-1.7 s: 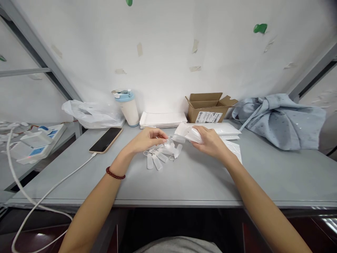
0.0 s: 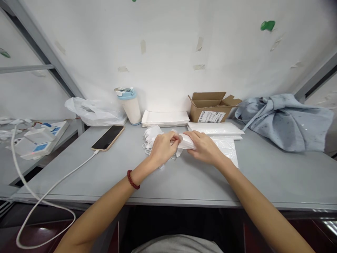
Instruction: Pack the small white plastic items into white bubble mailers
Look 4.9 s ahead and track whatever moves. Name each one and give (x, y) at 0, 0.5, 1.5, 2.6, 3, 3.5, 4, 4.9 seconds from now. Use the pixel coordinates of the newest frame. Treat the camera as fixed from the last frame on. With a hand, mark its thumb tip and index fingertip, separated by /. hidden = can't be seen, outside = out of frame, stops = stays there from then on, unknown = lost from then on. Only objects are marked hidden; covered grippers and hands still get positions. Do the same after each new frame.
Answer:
white bubble mailer: (208, 147) (216, 142) (209, 145) (206, 149) (199, 146) (209, 150) (205, 144) (213, 139)
small white plastic tag: (179, 152) (180, 150) (177, 141) hidden hidden hidden hidden hidden
left hand: (177, 140)/(179, 142) (179, 146)/(177, 149) (170, 137)/(169, 142) (175, 140)/(174, 143) (171, 139)/(167, 145) (176, 146)/(181, 142) (177, 138)/(183, 136) (179, 136)/(181, 130)
right hand: (191, 148)/(183, 138) (200, 138)/(195, 126) (196, 148)/(187, 136) (190, 151)/(181, 140) (187, 152)/(180, 132) (188, 148)/(181, 147) (195, 140)/(191, 144) (194, 135)/(193, 138)

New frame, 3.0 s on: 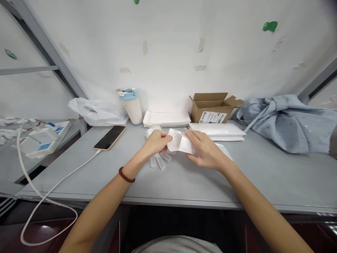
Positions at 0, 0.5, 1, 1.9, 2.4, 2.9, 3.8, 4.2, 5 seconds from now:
white bubble mailer: (200, 147) (210, 150) (207, 145) (216, 140) (220, 144) (217, 126) (221, 124) stops
white bubble mailer: (167, 117) (167, 117) (167, 117) (167, 117) (167, 117) (167, 117) (167, 117) (169, 116) (166, 109)
left hand: (172, 140)/(168, 146) (177, 147)/(182, 142) (178, 138)/(184, 136) (180, 136)/(182, 130) (188, 140)/(176, 149) (197, 122)/(194, 124) (173, 123)/(172, 120) (170, 121)/(171, 121) (164, 111)/(167, 112)
right hand: (188, 153)/(182, 133) (189, 148)/(183, 147) (197, 141)/(192, 145) (195, 135)/(194, 139) (198, 132)/(195, 131) (221, 133)/(212, 126) (213, 129)/(210, 125) (211, 129)/(208, 125) (207, 130)/(207, 116)

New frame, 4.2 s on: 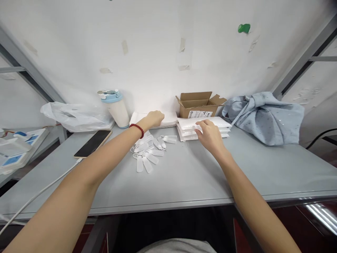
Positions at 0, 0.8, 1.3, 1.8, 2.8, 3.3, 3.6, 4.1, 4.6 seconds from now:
white bubble mailer: (154, 118) (149, 110) (172, 120) (171, 134) (201, 145) (212, 150) (216, 152) (207, 151) (205, 149)
small white plastic tag: (171, 140) (171, 140) (171, 140) (171, 140) (171, 140) (171, 140) (172, 140) (178, 142) hidden
left hand: (158, 122)/(160, 122) (150, 112)/(153, 113) (152, 120)/(147, 112) (148, 128)/(148, 128) (163, 139)/(167, 138) (164, 142)/(167, 141) (162, 141)/(165, 140) (176, 142)/(181, 143) (164, 139)/(165, 142)
right hand: (197, 129)/(194, 124) (193, 129)/(193, 116) (193, 127)/(184, 125) (177, 146)/(174, 126) (196, 147)/(191, 139) (201, 153)/(193, 143) (202, 153)/(195, 143) (194, 153)/(188, 145) (196, 150)/(188, 140)

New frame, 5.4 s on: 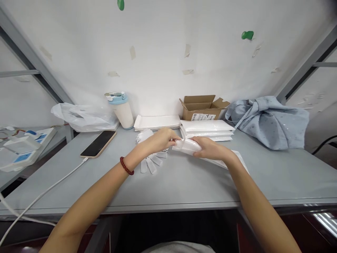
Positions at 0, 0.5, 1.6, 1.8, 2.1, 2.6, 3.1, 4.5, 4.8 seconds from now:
white bubble mailer: (211, 153) (203, 149) (199, 147) (199, 147) (199, 147) (197, 147) (197, 149) (194, 144) (198, 147)
small white plastic tag: hidden hidden (151, 136) (151, 136) (151, 135) (163, 129) (171, 137) hidden hidden
left hand: (177, 142)/(180, 146) (173, 139)/(176, 142) (146, 134)/(150, 129) (156, 141)/(155, 137) (157, 139)/(156, 139) (162, 129)/(160, 127) (171, 142)/(172, 146) (173, 136)/(171, 132) (173, 140)/(179, 134)
right hand: (195, 154)/(188, 146) (189, 151)/(186, 145) (188, 146)/(184, 133) (187, 146)/(184, 132) (187, 147)/(182, 134) (185, 148)/(181, 135) (184, 149)/(178, 136) (187, 141)/(180, 133) (184, 143)/(178, 134)

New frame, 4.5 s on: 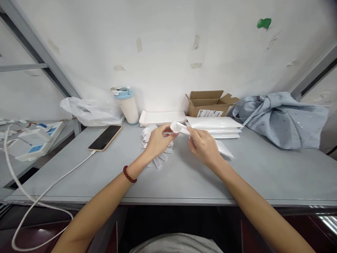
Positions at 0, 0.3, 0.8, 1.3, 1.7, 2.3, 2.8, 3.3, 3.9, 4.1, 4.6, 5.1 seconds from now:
white bubble mailer: (203, 140) (207, 142) (212, 142) (220, 115) (215, 118) stops
white bubble mailer: (163, 117) (163, 117) (163, 117) (163, 117) (163, 117) (163, 117) (163, 117) (159, 109) (160, 119) (163, 121) (162, 127) (187, 149)
left hand: (179, 132)/(177, 128) (179, 135)/(186, 130) (179, 138)/(185, 138) (193, 118)/(193, 122) (195, 117)/(192, 117) (170, 124)/(170, 120) (166, 119)/(169, 122) (165, 115)/(167, 117) (177, 133)/(182, 133) (165, 127)/(170, 120) (136, 117)/(139, 122) (168, 145)/(166, 144)
right hand: (193, 137)/(186, 129) (190, 139)/(184, 130) (191, 136)/(187, 141) (206, 127)/(200, 123) (219, 126)/(215, 119) (218, 125)/(212, 121) (212, 125)/(207, 125) (208, 127)/(204, 126) (189, 138)/(180, 130) (193, 137)/(182, 129) (186, 144)/(177, 131) (175, 161)/(172, 131)

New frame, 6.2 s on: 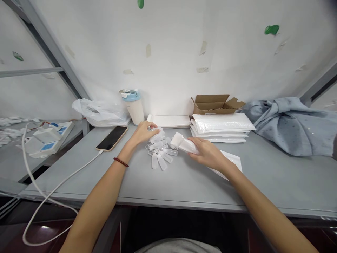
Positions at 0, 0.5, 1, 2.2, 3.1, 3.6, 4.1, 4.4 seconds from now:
small white plastic tag: (161, 132) (161, 132) (161, 123) hidden hidden hidden hidden hidden
small white plastic tag: hidden hidden hidden hidden (157, 138) (171, 140) hidden hidden
left hand: (159, 130)/(157, 129) (163, 129)/(161, 130) (157, 118)/(157, 119) (173, 142)/(183, 145) (151, 140)/(150, 143) (168, 137)/(166, 140) (176, 151)/(177, 159) (156, 136)/(158, 137)

